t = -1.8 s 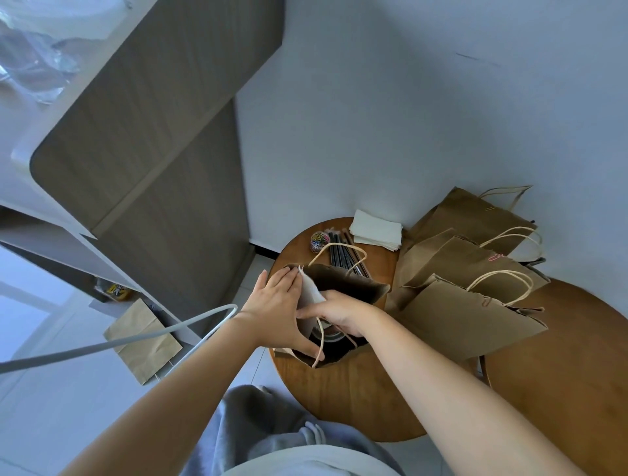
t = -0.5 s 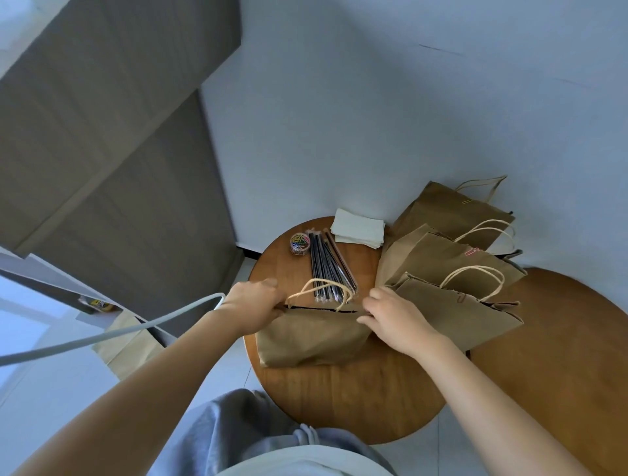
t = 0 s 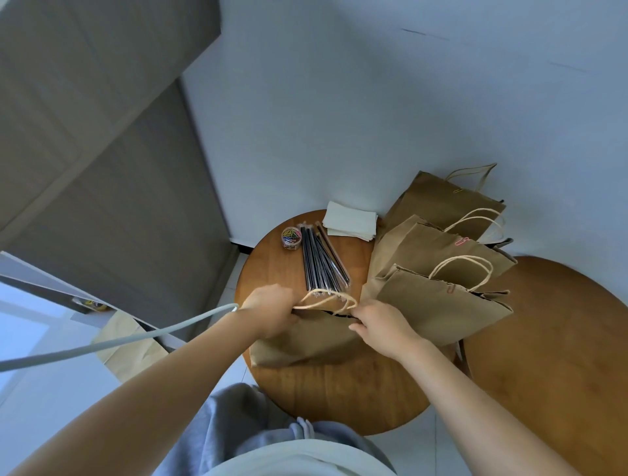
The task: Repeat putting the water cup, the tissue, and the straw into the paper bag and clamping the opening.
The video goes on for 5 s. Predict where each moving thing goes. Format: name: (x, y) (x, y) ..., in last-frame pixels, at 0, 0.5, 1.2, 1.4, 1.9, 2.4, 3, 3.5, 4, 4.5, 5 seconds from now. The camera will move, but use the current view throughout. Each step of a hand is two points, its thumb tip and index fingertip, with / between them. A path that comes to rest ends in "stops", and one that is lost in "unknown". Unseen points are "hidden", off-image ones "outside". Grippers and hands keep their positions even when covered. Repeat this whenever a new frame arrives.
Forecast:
yellow paper clip: hidden hidden hidden hidden hidden hidden hidden hidden hidden (298, 217) (360, 333)
left hand: (295, 308)/(288, 312) (292, 304)/(284, 311) (288, 307)/(280, 316) (286, 310)/(277, 317) (291, 310)/(278, 312) (281, 308)/(282, 306) (289, 239)/(295, 242) (278, 238)/(284, 239) (276, 242)/(278, 250) (286, 253)/(298, 256) (293, 344)/(294, 285)
right hand: (347, 320)/(349, 318) (338, 355)/(353, 297) (321, 357)/(331, 347) (326, 347)/(331, 330) (341, 318)/(343, 318) (344, 306)/(343, 309) (303, 231)/(300, 239) (293, 234)/(289, 236) (294, 233)/(289, 232) (308, 222)/(302, 220) (372, 318)/(359, 318)

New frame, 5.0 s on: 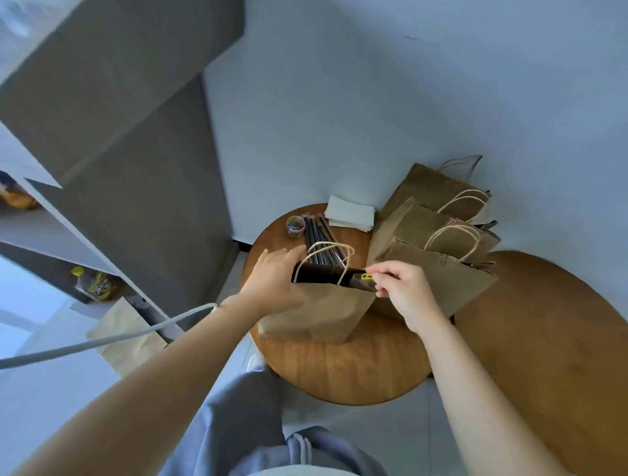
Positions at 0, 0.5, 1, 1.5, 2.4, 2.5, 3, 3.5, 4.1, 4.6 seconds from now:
brown paper bag: (319, 304) (318, 308) (319, 310) (311, 310) (377, 321) (389, 321) (396, 326) (417, 315) stops
yellow paper clip: (367, 277) hidden hidden hidden (439, 303) (439, 303) (439, 303) (439, 303) (439, 303) hidden
left hand: (304, 297)/(305, 248) (313, 272)/(315, 270) (307, 266)/(309, 265) (292, 272)/(296, 273) (364, 279)/(363, 284) (377, 279)/(378, 285) (383, 291)/(396, 271) (279, 368)/(288, 336) outside/(9, 431) outside/(1, 390)
right hand: (376, 273)/(364, 271) (337, 289)/(325, 275) (326, 264)/(312, 257) (322, 304)/(309, 279) (435, 301)/(442, 303) (453, 302)/(459, 305) (464, 323)/(470, 311) (326, 389)/(321, 383) (44, 459)/(60, 428) (51, 395)/(65, 384)

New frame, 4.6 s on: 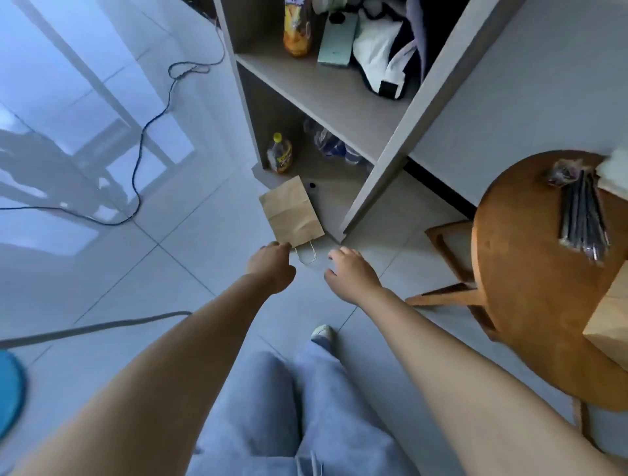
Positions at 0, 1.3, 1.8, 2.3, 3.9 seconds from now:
brown paper bag: (291, 212) (285, 218) (279, 249) (283, 140) (449, 238)
right hand: (332, 264)/(333, 257) (301, 239)/(303, 239) (277, 216)/(286, 219) (221, 46)/(240, 63) (496, 246)/(483, 247)

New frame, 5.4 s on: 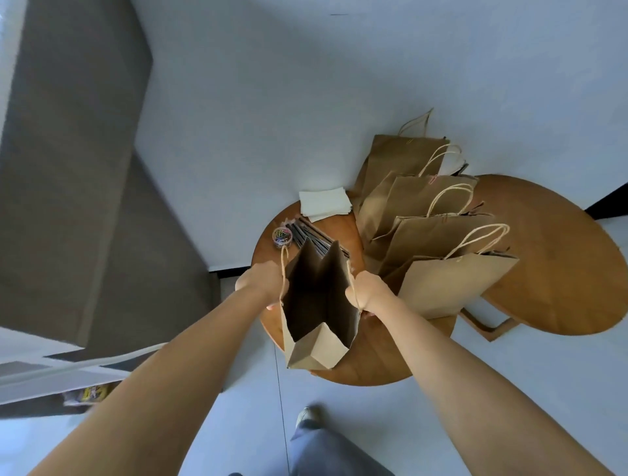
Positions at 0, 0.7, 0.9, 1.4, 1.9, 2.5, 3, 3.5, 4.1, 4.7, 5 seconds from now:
brown paper bag: (318, 304) (316, 320) (308, 337) (308, 337) (308, 337) (308, 337) (308, 337) (314, 328) (308, 293) (314, 306) (321, 296)
lidded clear water cup: outside outside outside outside outside outside (5, 462) (353, 293) (380, 220) (352, 272) (359, 296)
left hand: (278, 290)/(273, 293) (253, 309)/(234, 342) (189, 332)/(174, 357) outside (12, 194)/outside outside outside/(5, 431) (318, 357)/(321, 343) (355, 307)/(314, 295) (335, 339)/(306, 285) (335, 325)/(309, 272)
right hand: (352, 292)/(353, 297) (337, 312)/(335, 318) (254, 331)/(256, 313) outside outside outside outside (334, 317)/(344, 215) (372, 239)/(379, 163) (347, 298)/(341, 237) (365, 320)/(335, 267)

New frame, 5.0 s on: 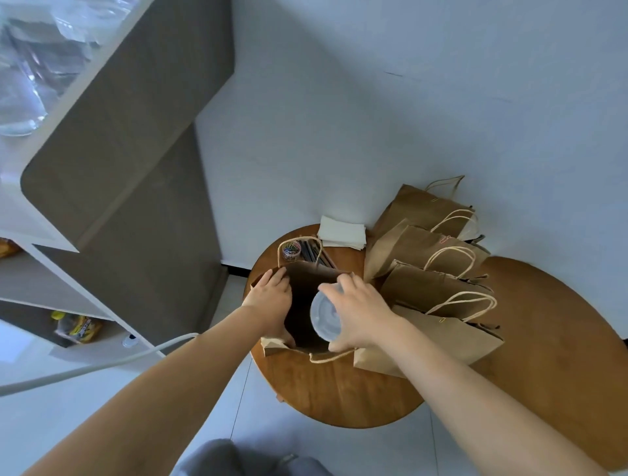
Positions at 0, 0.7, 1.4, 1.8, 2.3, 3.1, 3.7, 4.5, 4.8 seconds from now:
lidded clear water cup: (329, 314) (304, 308) (293, 312) (305, 306) stops
white tissue: hidden hidden hidden hidden (343, 229) (343, 229) (344, 229) (296, 238) (296, 240)
left hand: (299, 335)/(295, 280) (291, 333)/(305, 268) (290, 325)/(299, 263) (300, 310)/(295, 262) (285, 220)/(292, 221) (306, 226)/(306, 232) (297, 234)/(300, 237) (295, 234)/(295, 236) (295, 237)/(295, 237)
right hand: (325, 338)/(316, 280) (309, 328)/(300, 281) (294, 330)/(297, 285) (320, 272)/(319, 272) (349, 232)/(346, 228) (320, 222)/(327, 229) (327, 228)/(327, 233) (327, 246)/(326, 248) (332, 265)/(333, 265)

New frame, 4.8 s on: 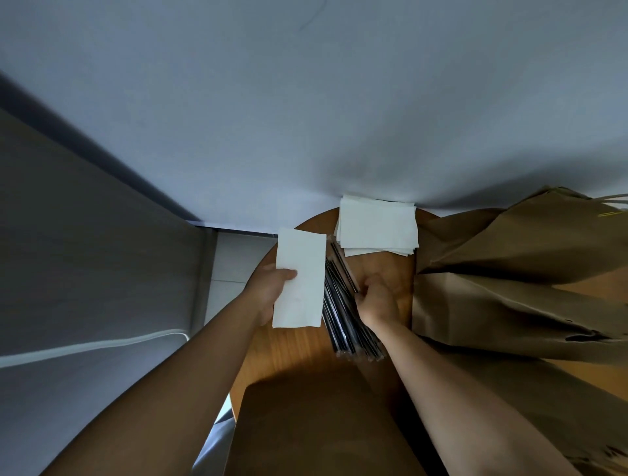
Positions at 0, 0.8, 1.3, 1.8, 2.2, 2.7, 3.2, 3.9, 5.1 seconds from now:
brown paper bag: (319, 427) (319, 427) (319, 427) (319, 427) (322, 430) (316, 432) (318, 445) (320, 437) (319, 439)
white tissue: (299, 279) (353, 299) outside hidden outside outside outside hidden hidden
wrapped black straw: (351, 280) (372, 302) outside hidden outside outside hidden hidden hidden
left hand: (296, 272)/(297, 266) (356, 297)/(357, 285) outside outside outside outside outside outside (272, 299)/(269, 293)
right hand: (361, 290)/(362, 287) (367, 317)/(368, 329) outside unknown

